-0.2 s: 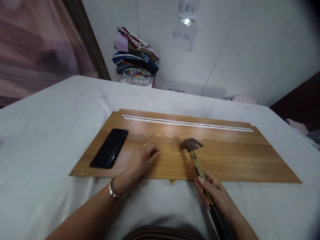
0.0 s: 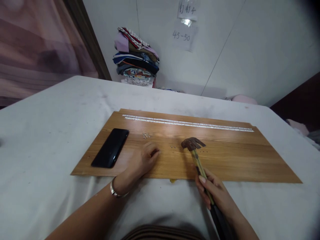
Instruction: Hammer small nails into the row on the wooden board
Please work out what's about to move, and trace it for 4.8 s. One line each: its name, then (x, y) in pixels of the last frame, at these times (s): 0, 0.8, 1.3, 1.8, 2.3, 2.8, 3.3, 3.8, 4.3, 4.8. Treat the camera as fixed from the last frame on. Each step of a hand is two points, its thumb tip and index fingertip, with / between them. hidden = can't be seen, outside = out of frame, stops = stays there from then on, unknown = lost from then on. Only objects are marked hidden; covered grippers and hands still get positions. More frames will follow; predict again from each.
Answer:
left hand: (141, 153)/(140, 157) (142, 151)/(145, 151) (141, 152)/(145, 150) (143, 153)/(144, 154) (143, 153)/(144, 154) (143, 152)/(145, 152) (143, 153)/(145, 153) stops

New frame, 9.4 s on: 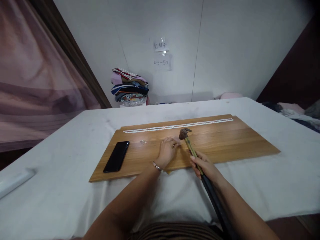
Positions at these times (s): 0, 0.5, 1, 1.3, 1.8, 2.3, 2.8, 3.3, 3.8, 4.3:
right hand: (175, 157)/(172, 156) (174, 159)/(171, 156) (174, 161)/(170, 159) (173, 161)/(171, 162) (173, 163)/(176, 170) (172, 163)/(175, 169) (172, 162)/(174, 167) (172, 162)/(172, 164) (172, 162)/(173, 165) (172, 162)/(174, 167)

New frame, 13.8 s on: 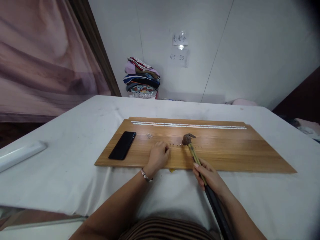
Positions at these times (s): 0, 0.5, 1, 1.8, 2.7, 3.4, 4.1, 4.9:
left hand: (153, 151)/(152, 153) (153, 151)/(152, 153) (151, 149)/(151, 145) (152, 150)/(153, 147) stops

